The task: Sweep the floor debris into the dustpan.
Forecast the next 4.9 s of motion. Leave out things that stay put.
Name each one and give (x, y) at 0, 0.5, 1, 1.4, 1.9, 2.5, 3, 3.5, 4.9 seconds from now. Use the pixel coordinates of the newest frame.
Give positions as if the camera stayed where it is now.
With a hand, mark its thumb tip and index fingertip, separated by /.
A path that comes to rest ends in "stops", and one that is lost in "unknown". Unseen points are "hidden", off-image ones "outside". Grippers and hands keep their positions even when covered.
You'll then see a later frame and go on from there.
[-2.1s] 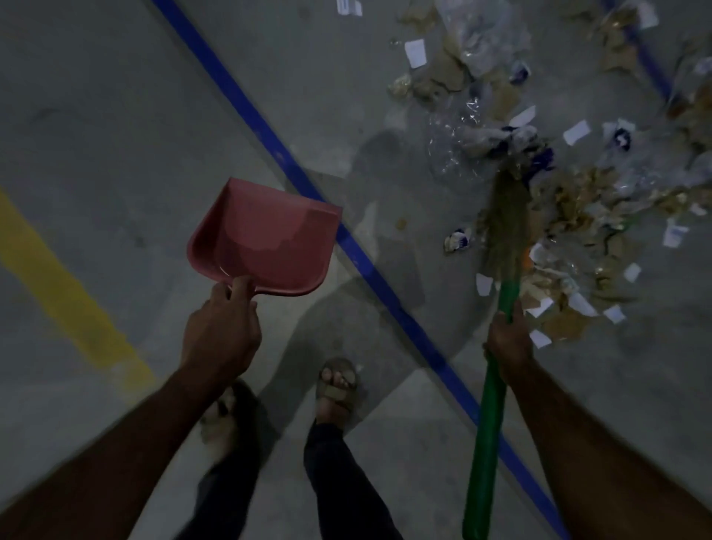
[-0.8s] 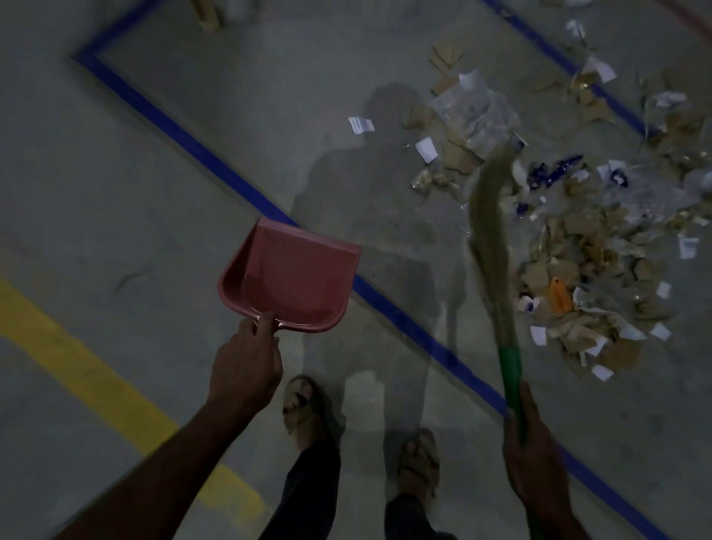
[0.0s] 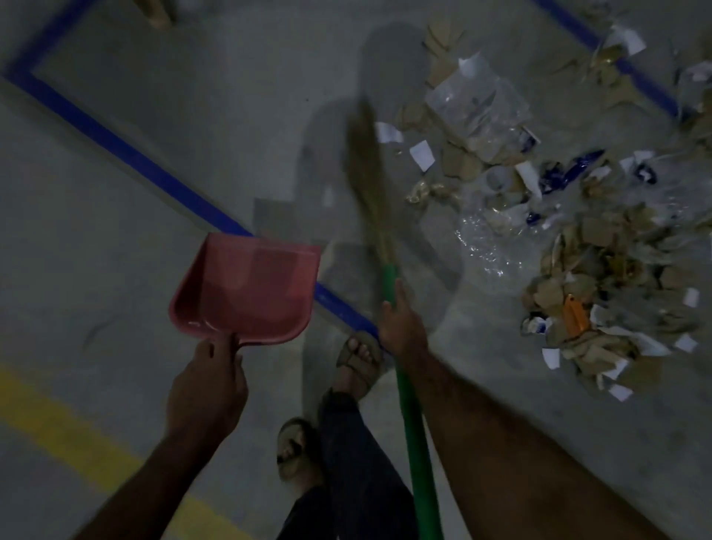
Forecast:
red plastic dustpan: (247, 289) (369, 194) (373, 133) (281, 40) outside outside outside outside outside
grass broom with green handle: (389, 273) (566, 287) (573, 263) (453, 159) (345, 71) (541, 139) (494, 110) (520, 57) outside
pile of cardboard, paper and plastic scraps: (590, 223) (654, 222) (651, 212) (623, 198) (623, 198) (653, 133) (704, 28) (692, 7) outside
left hand: (237, 362)/(233, 343) (338, 255)/(343, 236) (330, 190)/(337, 172) (231, 104)/(242, 84) (203, 30)/(213, 13) outside outside outside outside
right hand: (388, 304)/(401, 281) (553, 309)/(558, 303) (549, 310)/(579, 293) (433, 221)/(465, 187) (348, 102)/(359, 85) (527, 148)/(540, 155) (480, 132)/(501, 132) (485, 81)/(529, 66) outside

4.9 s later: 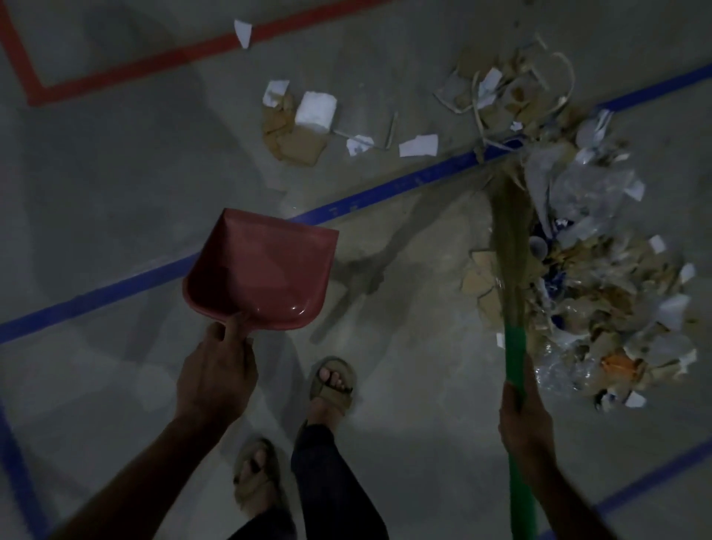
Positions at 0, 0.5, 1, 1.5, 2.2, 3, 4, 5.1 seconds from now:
red plastic dustpan: (261, 271) (199, 237) (45, 153) (179, 93) (330, 83) (271, 28) outside outside
grass broom with green handle: (515, 332) (374, 303) (208, 189) (325, 184) (548, 266) (454, 227) (213, 25) (542, 156)
pile of cardboard, paper and plastic scraps: (595, 262) (564, 253) (564, 253) (564, 253) (598, 256) (588, 207) (451, 22) (625, 216)
left hand: (248, 352)/(246, 318) (185, 324)/(183, 288) (6, 233)/(21, 211) (137, 153)/(149, 125) (281, 114)/(290, 104) (209, 53)/(222, 44) (2, 0)/outside outside
right hand: (509, 384)/(527, 360) (372, 370)/(392, 329) (228, 228)/(231, 193) (313, 208)/(336, 200) (541, 259)/(539, 264) (433, 243)/(437, 252) (215, 55)/(232, 36) (497, 183)/(539, 174)

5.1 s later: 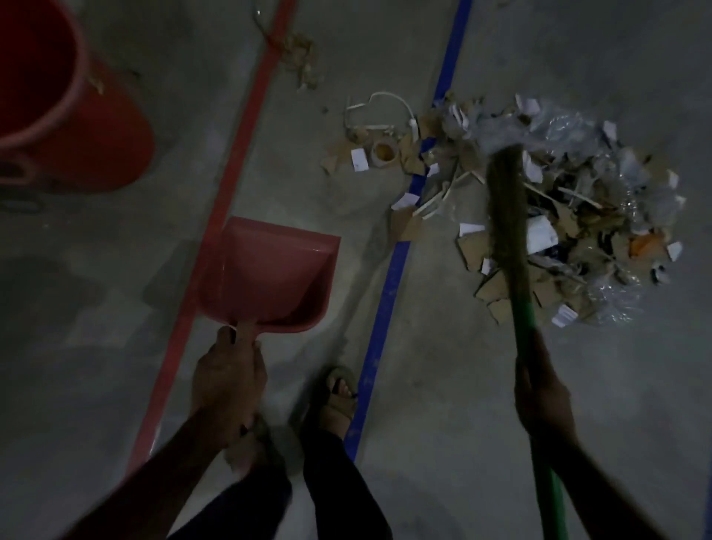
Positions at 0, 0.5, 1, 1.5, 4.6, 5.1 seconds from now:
red plastic dustpan: (270, 276) (230, 242) (183, 185) (284, 176) (315, 137) (321, 128)
grass broom with green handle: (522, 306) (366, 303) (272, 234) (393, 216) (431, 218) (544, 215)
pile of cardboard, paper and plastic scraps: (573, 212) (560, 215) (560, 215) (560, 215) (560, 215) (594, 206)
left hand: (251, 357)/(249, 325) (214, 306)/(212, 282) (148, 238)/(154, 230) (260, 221)/(261, 208) (293, 188)/(293, 174) (305, 179)/(301, 164)
right hand: (520, 364)/(539, 329) (364, 361)/(381, 324) (289, 264)/(305, 276) (393, 240)/(405, 221) (433, 256)/(435, 239) (533, 243)/(548, 228)

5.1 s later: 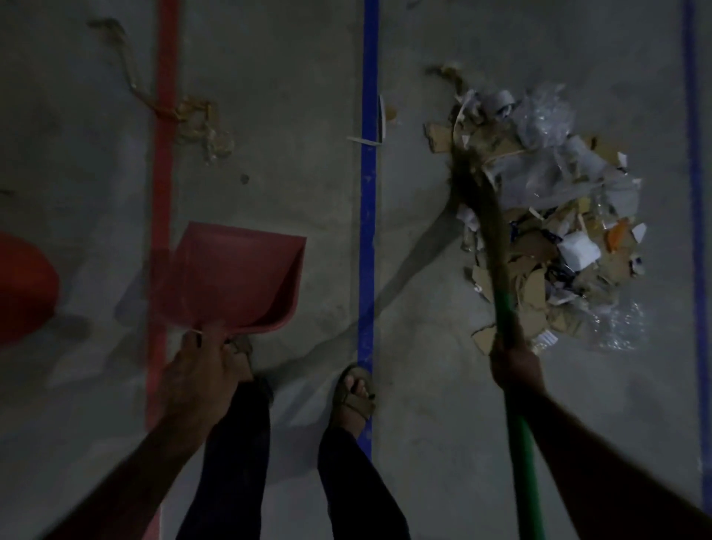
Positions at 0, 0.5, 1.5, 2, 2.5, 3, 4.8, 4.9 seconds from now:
red plastic dustpan: (233, 278) (139, 275) (116, 240) (190, 195) (129, 218) (69, 219) outside outside
grass broom with green handle: (504, 301) (333, 288) (238, 189) (433, 212) (281, 203) (129, 136) outside outside
pile of cardboard, paper and plastic scraps: (551, 217) (525, 214) (525, 214) (545, 213) (522, 212) stops
left hand: (228, 356)/(220, 329) (129, 366)/(125, 325) (114, 309)/(109, 285) (168, 255)/(170, 233) (110, 288)/(113, 264) (69, 288)/(66, 270) outside outside
right hand: (499, 338)/(511, 312) (344, 354)/(348, 304) (244, 214)/(255, 208) (421, 249)/(438, 224) (298, 265)/(290, 215) (153, 169)/(152, 139) (315, 27)/(328, 10) outside/(306, 11)

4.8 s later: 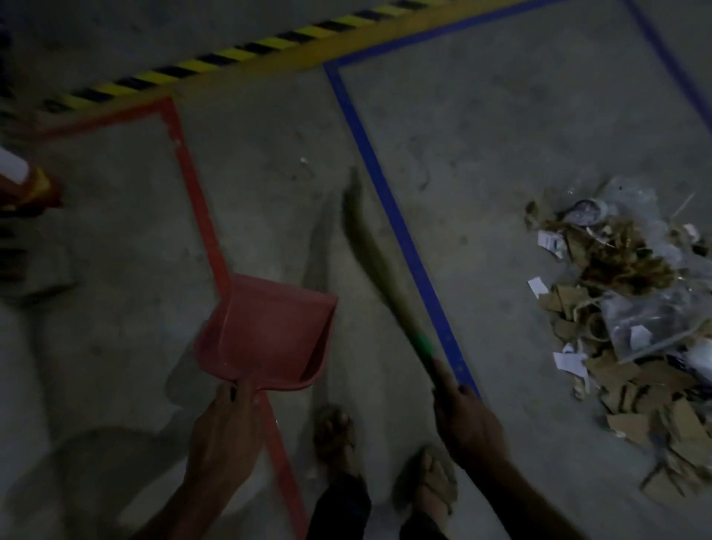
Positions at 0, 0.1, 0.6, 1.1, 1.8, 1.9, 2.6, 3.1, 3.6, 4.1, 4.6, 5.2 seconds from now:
red plastic dustpan: (267, 333) (257, 325) (322, 261) (486, 196) (524, 130) (519, 121) (560, 115) (596, 115) (664, 153) (693, 176) outside outside
grass broom with green handle: (419, 341) (380, 317) (473, 262) (637, 291) (539, 256) (540, 257) (573, 265) (632, 300) (647, 355) outside (682, 365) outside
pile of cardboard, paper and plastic scraps: (629, 323) (629, 323) (629, 323) (673, 317) (692, 277) (692, 277) (692, 277) outside outside outside outside outside
left hand: (251, 414)/(249, 402) (241, 402)/(239, 385) (310, 318)/(303, 304) (456, 234)/(454, 223) (479, 144)/(486, 140) (472, 130)/(480, 127) (498, 119)/(512, 115) (536, 118)/(551, 112) (605, 145)/(619, 144) (633, 165)/(648, 164) (671, 158)/(683, 158) (695, 157)/outside
right hand: (438, 393)/(437, 364) (400, 360)/(405, 354) (469, 287)/(480, 270) (618, 312)/(635, 303) (530, 287)/(548, 269) (536, 281)/(549, 267) (565, 291)/(586, 279) (612, 325)/(641, 321) (647, 381)/(655, 372) (706, 394)/outside (672, 390)/(693, 394) (686, 355)/(702, 382)

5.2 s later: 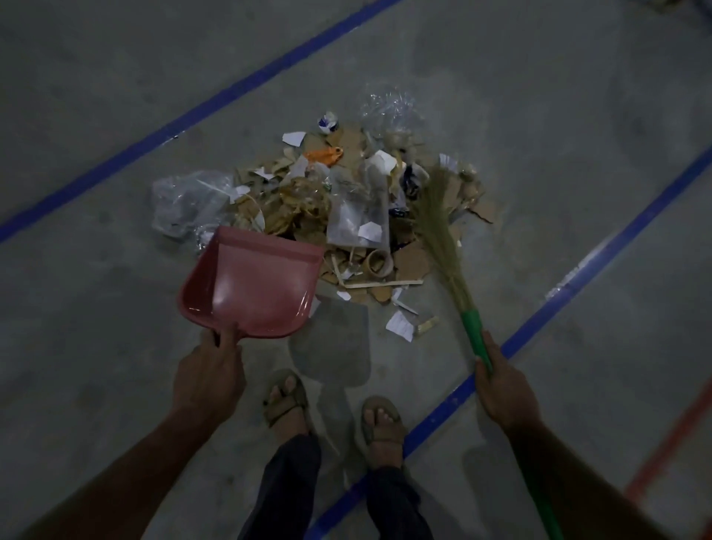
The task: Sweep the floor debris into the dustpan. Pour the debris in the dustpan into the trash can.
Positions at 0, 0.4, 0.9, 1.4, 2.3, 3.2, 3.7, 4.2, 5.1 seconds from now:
red plastic dustpan: (253, 283) (230, 301) (259, 295) (267, 241) (286, 271) (274, 286) (275, 313) (258, 399) hidden
grass broom with green handle: (471, 317) (450, 332) (451, 310) (456, 274) (422, 325) (495, 420) (620, 513) outside hidden
pile of cardboard, paper and plastic scraps: (334, 206) (326, 211) (326, 211) (346, 209) (353, 214) (389, 211) stops
left hand: (234, 358)/(233, 328) (207, 370)/(208, 344) (233, 354)/(234, 333) (291, 335)/(262, 341) (275, 305)/(274, 289) (260, 334)/(260, 309) (252, 409)/(249, 360) outside/(211, 431) unknown
right hand: (478, 358)/(489, 328) (465, 385)/(474, 349) (464, 367)/(475, 329) (485, 312)/(474, 284) (458, 373)/(445, 336) (517, 471)/(512, 397) outside outside unknown

